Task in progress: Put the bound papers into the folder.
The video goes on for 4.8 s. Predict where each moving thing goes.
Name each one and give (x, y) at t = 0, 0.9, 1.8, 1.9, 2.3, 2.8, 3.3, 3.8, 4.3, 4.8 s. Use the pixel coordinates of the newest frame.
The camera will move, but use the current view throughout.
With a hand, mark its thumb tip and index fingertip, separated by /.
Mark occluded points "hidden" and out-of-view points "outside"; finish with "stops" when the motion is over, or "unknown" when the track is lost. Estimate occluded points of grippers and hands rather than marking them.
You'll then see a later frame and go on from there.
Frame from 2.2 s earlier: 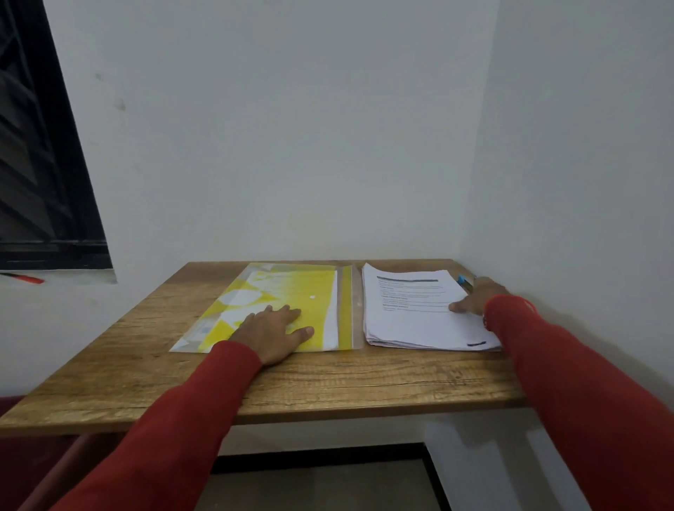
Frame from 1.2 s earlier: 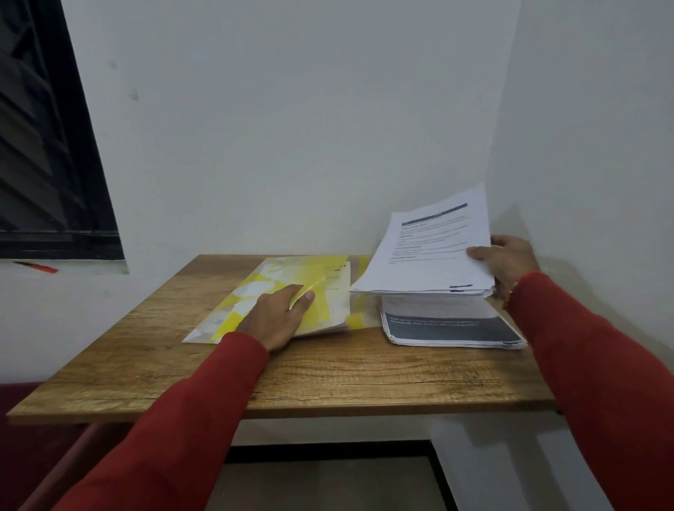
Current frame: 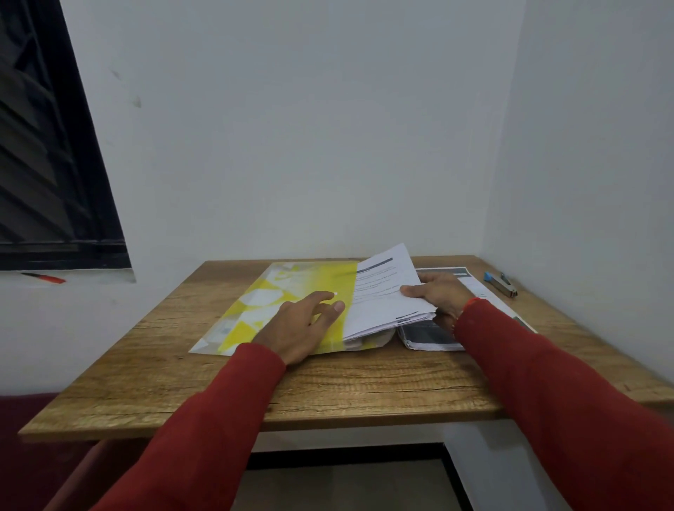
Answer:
yellow plastic folder: (295, 305) (314, 309) (317, 309) (316, 309) (317, 307) (320, 308) (330, 303) stops
white bound papers: (377, 295) (347, 311) (344, 312) (343, 310) (346, 303) (347, 308) (354, 302) (357, 304) (360, 304) (350, 305)
left hand: (338, 302)/(334, 295) (256, 288)/(249, 299) (277, 304)/(265, 304) (270, 302)/(264, 303) (255, 323)/(255, 304) (244, 315)/(251, 313) (244, 314)/(251, 312) (256, 317)/(258, 320) (261, 314)/(259, 321) (252, 310)/(254, 323)
right hand: (403, 295)/(400, 286) (370, 294)/(372, 300) (358, 307)/(372, 309) (351, 310)/(367, 309) (371, 301)/(384, 300) (382, 300)/(381, 301) (386, 302)/(396, 300) (393, 307)/(391, 301) (394, 305)/(396, 301) (389, 307)/(391, 304)

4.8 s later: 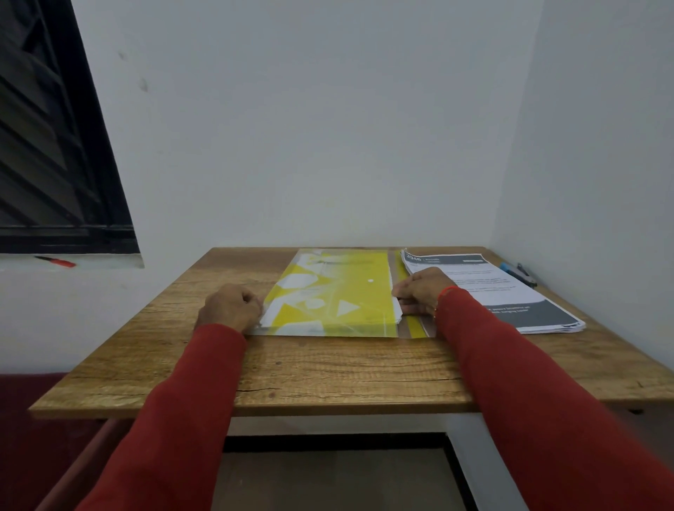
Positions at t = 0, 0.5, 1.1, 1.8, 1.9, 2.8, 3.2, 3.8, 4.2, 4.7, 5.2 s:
yellow plastic folder: (335, 292) (332, 296) (332, 296) (332, 296) (324, 295) (318, 290) (321, 291) (330, 297) (337, 294) (342, 295) (345, 294)
bound papers with grey-banded cover: (476, 289) (476, 289) (476, 289) (464, 281) (466, 267) (436, 266) (412, 279) (387, 294) (347, 294) hidden hidden
left hand: (257, 297)/(259, 310) (334, 299)/(329, 298) (344, 307)/(324, 311) (367, 321)/(359, 298) (360, 314)/(356, 296) (346, 284)/(343, 272) (357, 295)/(353, 284) (264, 278)/(257, 289) (265, 272)/(268, 299) (277, 283)/(275, 303) (280, 290)/(276, 295)
right hand: (396, 297)/(397, 294) (453, 253)/(455, 253) (510, 311)/(535, 290) (504, 293)/(504, 286) (507, 288)/(504, 279) (467, 277)/(464, 258) (441, 284)/(436, 272) (414, 290)/(411, 286) (399, 290)/(398, 290) (412, 294)/(406, 295) (418, 283)/(414, 282)

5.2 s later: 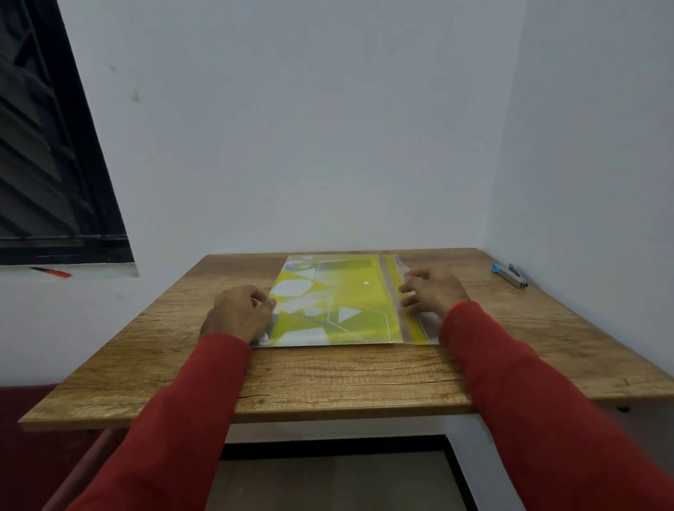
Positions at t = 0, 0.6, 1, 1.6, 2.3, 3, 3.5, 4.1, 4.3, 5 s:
yellow plastic folder: (334, 299) (355, 313) (349, 320) (351, 326) (353, 330) (351, 331) (350, 329) (350, 329) (350, 330) (345, 327)
left hand: (271, 297)/(267, 301) (351, 295)/(333, 300) (376, 320)/(362, 302) (356, 304)/(343, 283) (361, 309)/(347, 286) (361, 308)/(346, 294) (361, 309)/(337, 300) (361, 308)/(339, 276) (364, 309)/(337, 275) (354, 312)/(334, 285)
right hand: (408, 286)/(404, 285) (429, 297)/(435, 280) (386, 274)/(397, 259) (368, 287)/(371, 266) (365, 262)/(364, 260) (359, 288)/(357, 288) (371, 283)/(354, 289) (377, 283)/(355, 294) (376, 283)/(355, 295) (384, 276)/(363, 280)

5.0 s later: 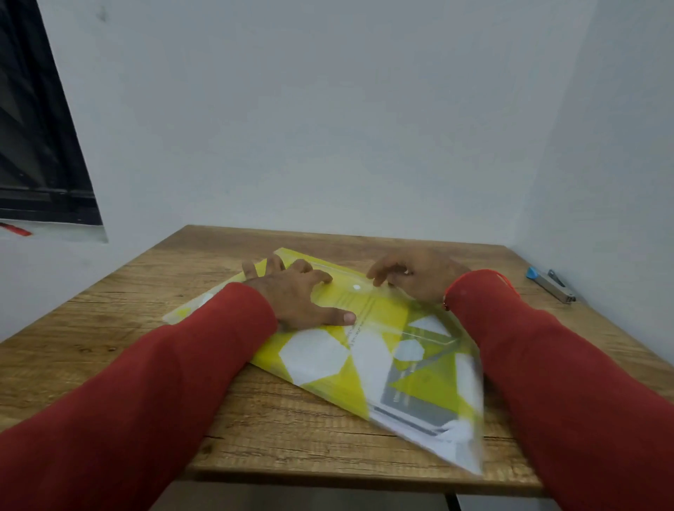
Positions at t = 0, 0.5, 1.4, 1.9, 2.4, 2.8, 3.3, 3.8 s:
yellow plastic folder: (342, 333) (316, 322) (303, 303) (258, 275) (245, 274) stops
blue-tipped stapler and pen: (552, 284) (552, 284) (552, 284) (552, 284) (552, 284) (556, 282) (383, 255) (364, 253)
left hand: (356, 316)/(333, 277) (323, 293)/(320, 274) (313, 290)/(303, 258) (257, 287)/(251, 275) (264, 287)/(242, 275) (296, 280)/(285, 279) (305, 285)/(293, 286) (300, 276)/(288, 283)
right hand: (397, 272)/(370, 274) (344, 305)/(342, 277) (336, 294)/(336, 284) (328, 303)/(320, 295) (352, 291)/(345, 282) (506, 283)/(536, 277) (346, 267)/(364, 260) (351, 262)/(367, 245)

